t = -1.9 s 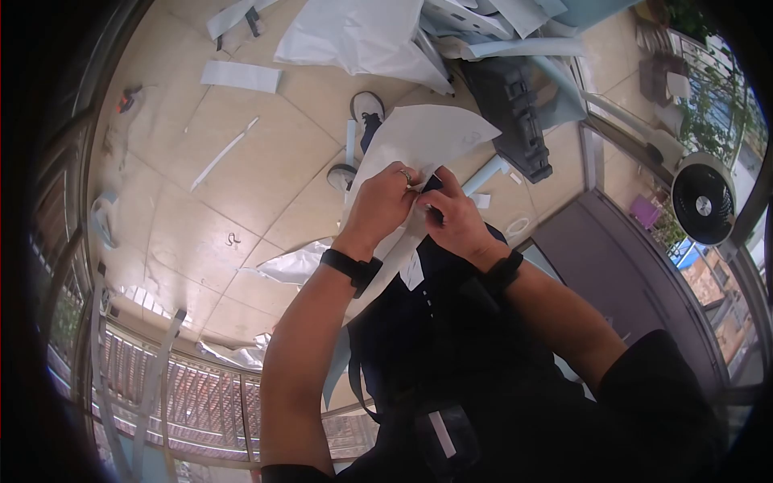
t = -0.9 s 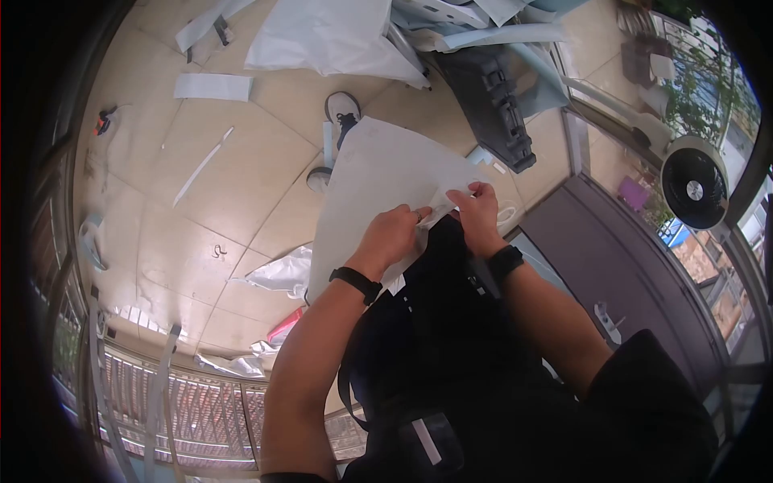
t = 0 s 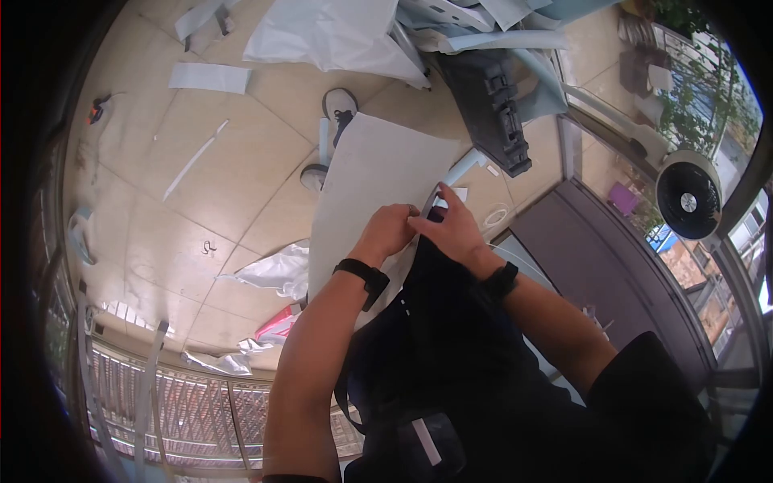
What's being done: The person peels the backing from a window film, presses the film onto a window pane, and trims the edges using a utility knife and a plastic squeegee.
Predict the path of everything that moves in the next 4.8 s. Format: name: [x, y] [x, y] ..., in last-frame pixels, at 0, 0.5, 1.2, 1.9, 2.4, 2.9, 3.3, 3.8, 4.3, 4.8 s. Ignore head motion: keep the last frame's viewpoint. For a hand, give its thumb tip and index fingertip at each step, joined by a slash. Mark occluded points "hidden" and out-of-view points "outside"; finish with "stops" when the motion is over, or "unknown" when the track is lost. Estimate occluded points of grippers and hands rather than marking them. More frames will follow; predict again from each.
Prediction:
left hand: [410, 225]/[415, 216] [416, 222]/[415, 220] [417, 193]/[410, 190] [417, 183]/[408, 189] [421, 175]/[418, 174] [400, 171]/[398, 174] [411, 162]/[408, 162] [408, 156]/[411, 159] [406, 159]/[408, 163] [404, 165]/[403, 168]
right hand: [415, 220]/[441, 187] [424, 224]/[429, 201] [440, 218]/[434, 181] [446, 215]/[429, 182] [443, 221]/[420, 191] [445, 217]/[427, 177] [444, 215]/[416, 182] [430, 214]/[419, 169] [435, 185]/[415, 168] [426, 195]/[406, 172]

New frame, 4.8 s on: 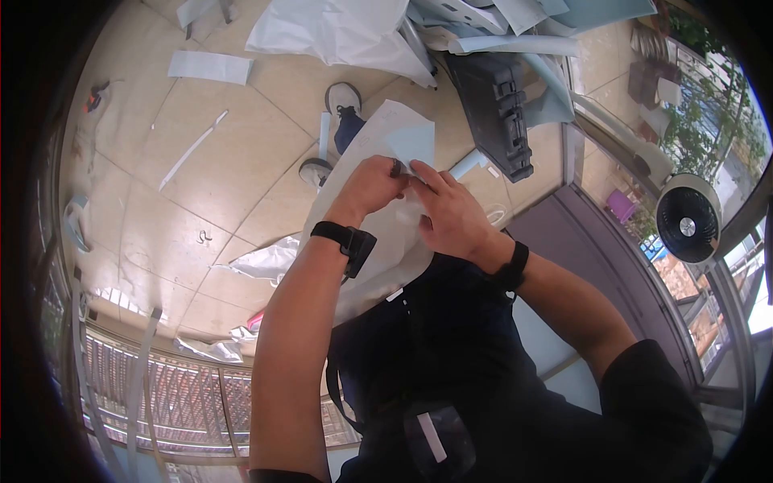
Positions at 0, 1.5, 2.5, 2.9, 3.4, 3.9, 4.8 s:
pale blue window film sheet with white backing: [380, 214] [389, 203] [393, 199] [392, 188] [383, 198] [392, 211] [378, 226]
left hand: [407, 177]/[406, 179] [416, 145]/[415, 149] [421, 138]/[411, 141] [396, 235]/[387, 219] [360, 245]/[353, 248] [380, 273]/[373, 268] [345, 305]/[342, 295]
right hand: [428, 212]/[410, 188] [452, 186]/[430, 145] [451, 177]/[464, 132] [474, 173]/[493, 143] [468, 200]/[489, 176] [485, 199]/[496, 169] [479, 165]/[482, 168]

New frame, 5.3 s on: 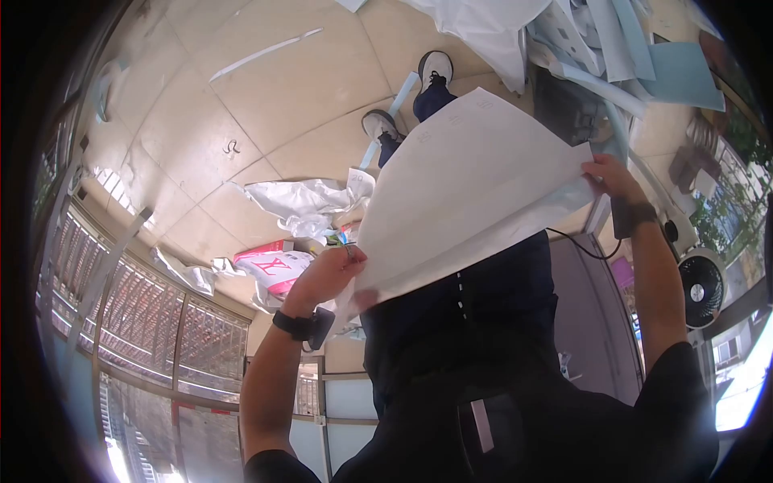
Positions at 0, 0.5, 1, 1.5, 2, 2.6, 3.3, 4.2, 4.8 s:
pale blue window film sheet with white backing: [459, 193] [457, 204] [434, 208] [424, 209] [433, 205] [428, 197] [440, 188] hidden hidden
left hand: [362, 267]/[361, 262] [369, 300]/[367, 292] [376, 297]/[371, 290] [335, 303]/[333, 296] [332, 290]/[329, 292] [322, 286]/[323, 284] [311, 276]/[311, 276] [164, 461]/[158, 459] outside
right hand: [583, 166]/[578, 166] [602, 178]/[596, 174] [599, 184]/[597, 183] [609, 185]/[608, 188] [607, 183]/[609, 189] [621, 183]/[625, 188] [616, 182]/[618, 181] unknown

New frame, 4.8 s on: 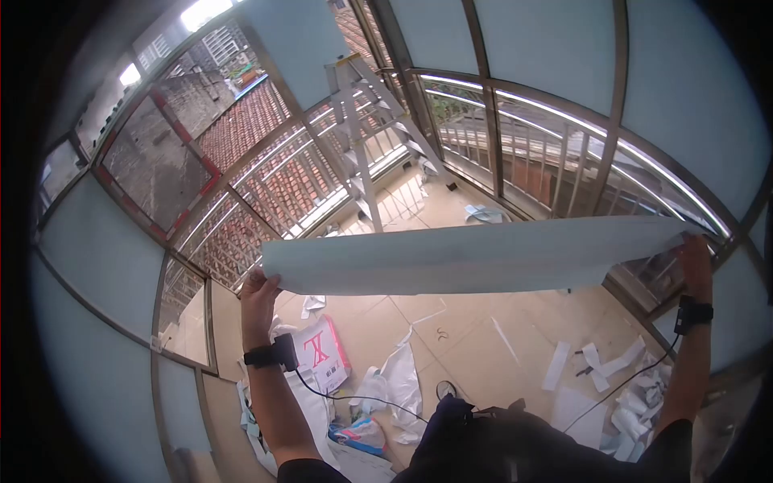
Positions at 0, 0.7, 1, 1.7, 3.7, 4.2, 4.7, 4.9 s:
pale blue window film sheet with white backing: [465, 258] [346, 229] [342, 198] [289, 158] hidden hidden hidden [296, 97]
left hand: [273, 276]/[273, 270] [241, 267]/[243, 266] [244, 270]/[243, 271] [272, 188]/[266, 182] unknown
right hand: [691, 237]/[687, 229] [499, 134]/[501, 138] [437, 118]/[438, 118] [265, 154]/[265, 151] unknown

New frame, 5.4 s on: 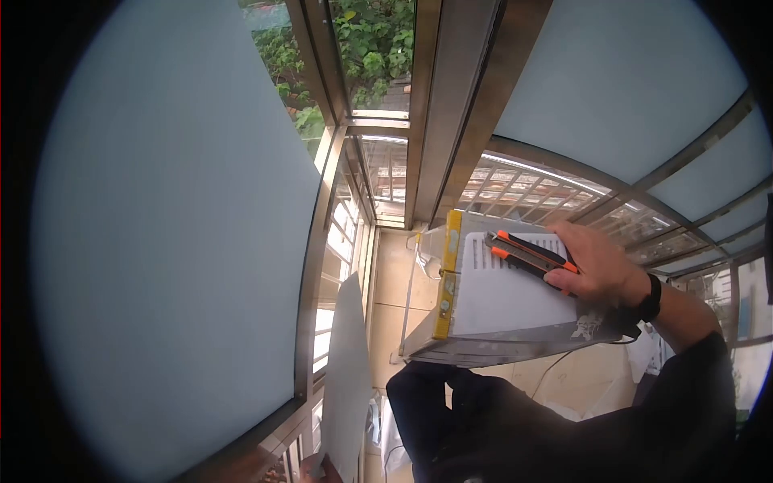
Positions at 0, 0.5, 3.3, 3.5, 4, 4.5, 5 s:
pale blue window film sheet with white backing: [347, 380] [328, 323] [293, 82] outside hidden hidden hidden
left hand: [322, 457]/[320, 453] [276, 443]/[263, 438] unknown

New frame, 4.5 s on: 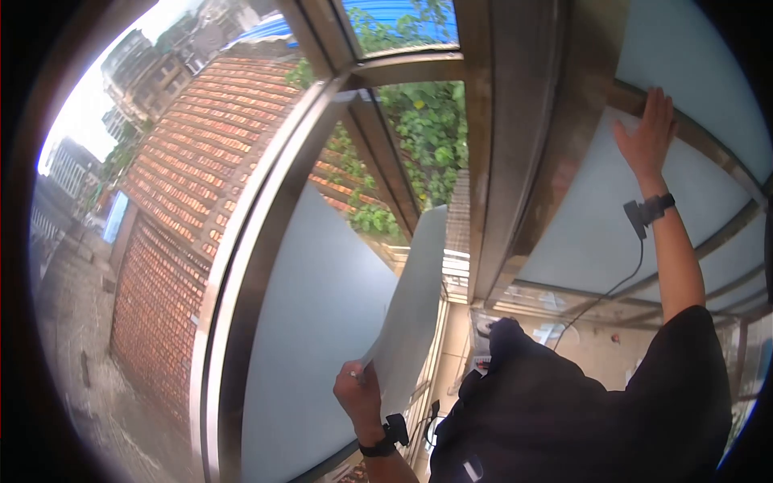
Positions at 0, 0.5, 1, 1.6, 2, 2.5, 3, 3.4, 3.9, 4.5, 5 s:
pale blue window film sheet with white backing: [408, 320] [392, 345] [382, 322] [253, 147] [76, 178] [104, 118] [109, 107] [51, 250] [53, 308] [57, 162] [85, 110]
left hand: [368, 362]/[365, 365] [364, 354]/[364, 355] [331, 378]/[314, 371] [342, 471]/[331, 469] unknown
right hand: [619, 114]/[652, 87] [406, 306]/[361, 277] [324, 296]/[321, 289] unknown

